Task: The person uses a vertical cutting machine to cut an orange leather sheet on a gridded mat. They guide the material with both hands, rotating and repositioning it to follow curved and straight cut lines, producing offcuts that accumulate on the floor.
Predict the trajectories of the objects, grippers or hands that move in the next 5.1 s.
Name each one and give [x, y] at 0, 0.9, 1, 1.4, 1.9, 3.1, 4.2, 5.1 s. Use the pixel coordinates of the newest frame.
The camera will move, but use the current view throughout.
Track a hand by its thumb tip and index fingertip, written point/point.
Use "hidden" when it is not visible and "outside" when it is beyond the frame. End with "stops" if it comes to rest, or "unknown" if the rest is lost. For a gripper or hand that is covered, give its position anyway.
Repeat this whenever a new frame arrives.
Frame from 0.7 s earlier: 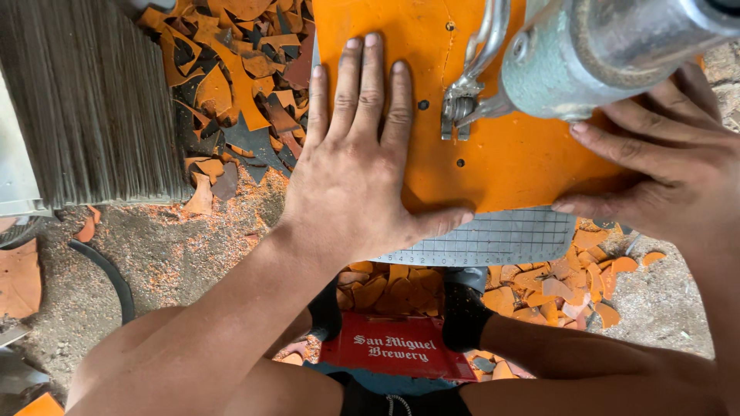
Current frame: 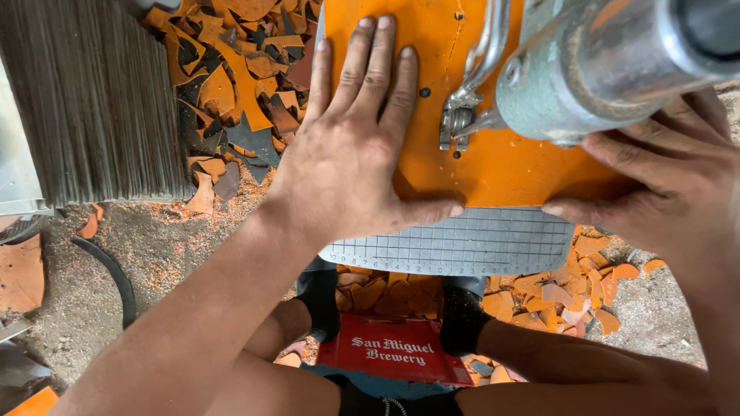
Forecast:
large orange leather sheet: [486, 139] [500, 135] [498, 126] [493, 133] [491, 129] [483, 88] [650, 81] outside
orange leather piece with punched hole: hidden hidden hidden hidden hidden hidden [374, 44] [566, 228]
left hand: [456, 206]/[401, 49] [435, 201]/[415, 19] [426, 205]/[422, 24] [432, 190]/[422, 28] [426, 182]/[427, 20] [418, 153]/[418, 24] outside [505, 261]/[491, 253]
right hand: [551, 210]/[588, 136] [532, 209]/[573, 139] [521, 225]/[568, 153] [525, 210]/[570, 147] [520, 213]/[568, 152] [526, 172]/[560, 131] [702, 15]/[680, 21] [532, 293]/[536, 283]

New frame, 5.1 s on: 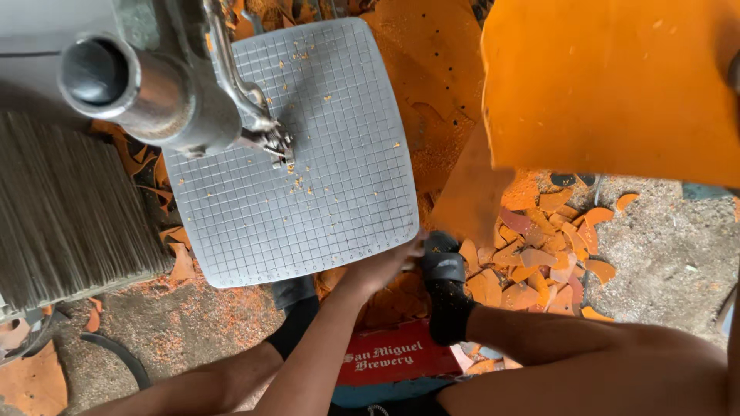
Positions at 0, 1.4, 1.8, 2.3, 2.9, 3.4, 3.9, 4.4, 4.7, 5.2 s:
large orange leather sheet: [607, 92] [399, 274] [384, 270] [383, 267] [358, 262] [330, 262] [309, 258] [293, 252] [280, 250] [281, 247]
left hand: [420, 237]/[418, 234] [328, 315]/[330, 299] [325, 323]/[327, 309] [334, 381]/[338, 353] [298, 373]/[307, 342] [254, 357]/[269, 328] [217, 338]/[238, 325] [195, 320]/[210, 340] [178, 307]/[185, 336] [179, 298]/[192, 323]
right hand: [449, 258]/[462, 248] [475, 264]/[494, 273] [450, 253]/[470, 260] [451, 252]/[453, 262] [438, 237]/[458, 275] [415, 239]/[437, 283] [390, 253]/[428, 299] [380, 246]/[424, 292] [372, 236]/[390, 296] [377, 233]/[407, 281]

